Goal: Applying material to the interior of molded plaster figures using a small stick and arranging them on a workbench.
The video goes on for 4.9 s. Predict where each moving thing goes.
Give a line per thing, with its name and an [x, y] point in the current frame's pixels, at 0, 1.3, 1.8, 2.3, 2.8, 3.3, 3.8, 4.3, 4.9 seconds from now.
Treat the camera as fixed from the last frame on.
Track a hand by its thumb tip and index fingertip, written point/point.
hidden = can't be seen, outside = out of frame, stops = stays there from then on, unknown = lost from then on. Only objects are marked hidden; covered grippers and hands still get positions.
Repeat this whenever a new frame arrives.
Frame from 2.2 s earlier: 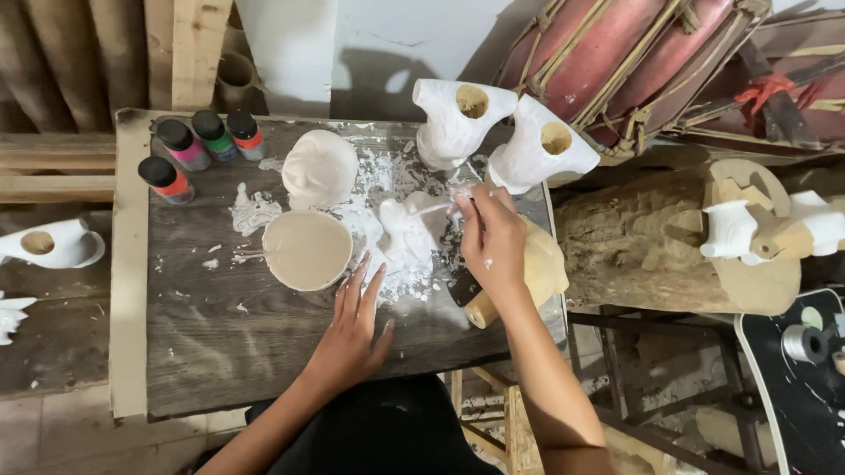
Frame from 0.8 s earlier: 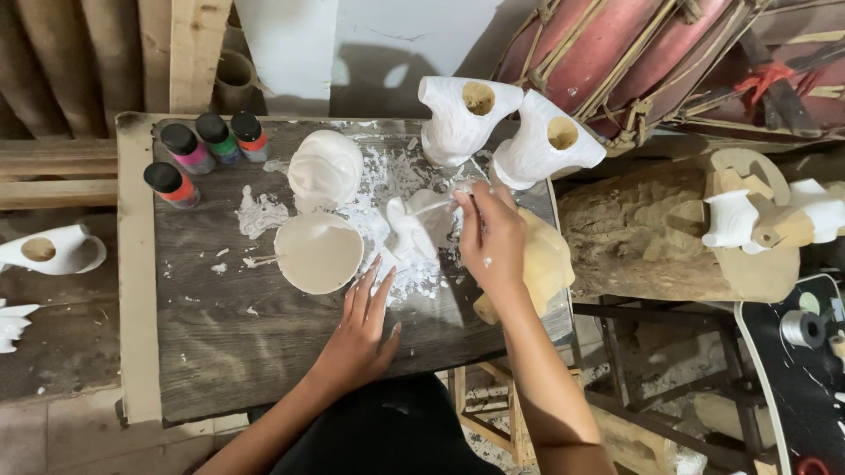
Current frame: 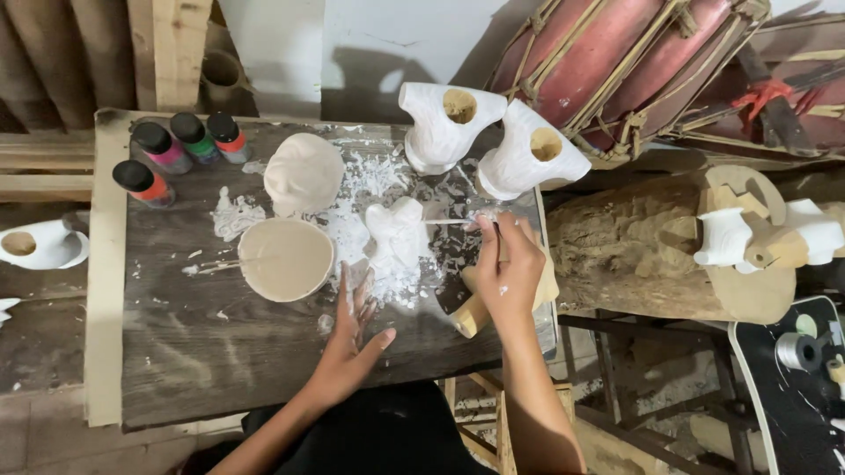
small thin stick: [446, 222] [435, 235] [372, 264] hidden hidden hidden hidden hidden hidden
small plaster-coated head figure: [396, 232] [396, 232] [396, 232] [396, 232] [396, 232] [396, 232] [408, 232] [425, 240] [437, 252]
left hand: [390, 329]/[339, 265] [410, 326]/[352, 275] [409, 329]/[353, 282] [398, 319]/[349, 276] [390, 316]/[349, 274] [388, 318]/[352, 272] [387, 322]/[362, 275] [387, 333]/[370, 283] [361, 348]/[370, 312]
right hand: [487, 223]/[488, 239] [509, 243]/[493, 237] [381, 299]/[366, 269] [474, 203]/[462, 193] [468, 210]/[465, 226] [461, 207]/[449, 191] [466, 212]/[454, 204] [480, 220]/[469, 220] [493, 225]/[481, 231]

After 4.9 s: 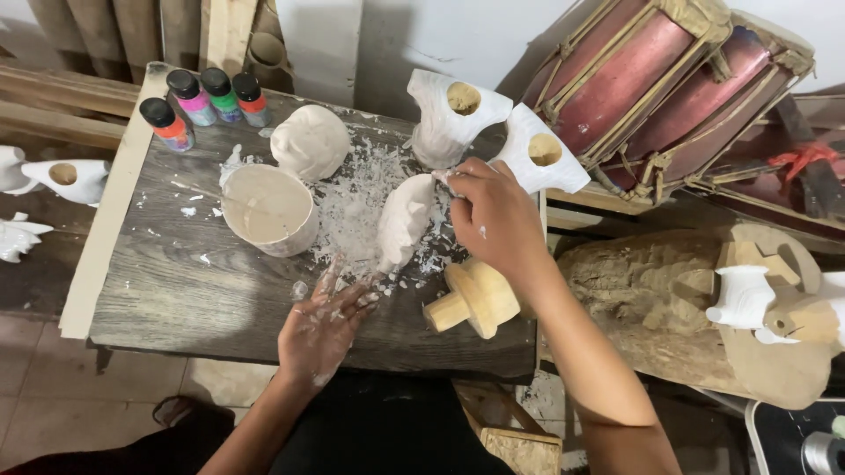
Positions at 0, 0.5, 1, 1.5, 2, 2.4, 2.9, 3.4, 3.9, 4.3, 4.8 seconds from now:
small plaster-coated head figure: [405, 218] [400, 213] [382, 196] [377, 187] [372, 176] [370, 170] [386, 177] stops
left hand: [317, 306]/[335, 274] [304, 297]/[328, 271] [314, 285]/[333, 258] [335, 281]/[341, 248] [343, 269]/[329, 226] [359, 273]/[330, 224] [367, 290]/[336, 235] [350, 306]/[340, 254] [365, 287]/[375, 242] [343, 289]/[354, 244] [350, 279]/[359, 225]
right hand: [465, 199]/[453, 206] [457, 183]/[461, 202] [438, 178]/[437, 186] [425, 183]/[415, 165] [418, 186]/[417, 154] [406, 184]/[404, 144] [416, 226]/[400, 190] [482, 297]/[462, 290] [494, 104]/[472, 90] [471, 95]/[450, 105] [470, 98]/[452, 103]

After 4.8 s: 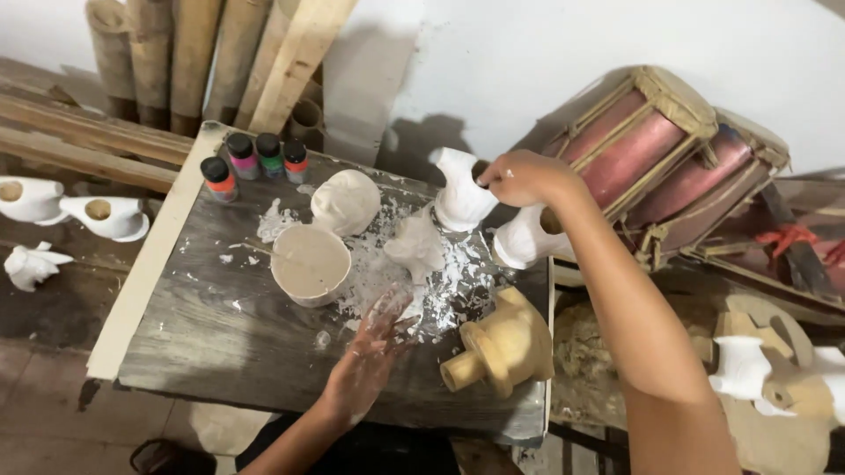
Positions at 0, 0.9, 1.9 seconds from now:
white hollow torso figure: [466, 189] [450, 234] [385, 272]
left hand: [383, 342]/[390, 288] [366, 341]/[380, 296] [335, 351]/[354, 306]
right hand: [498, 184]/[479, 184] [504, 246]/[475, 236] [416, 284]/[411, 282]

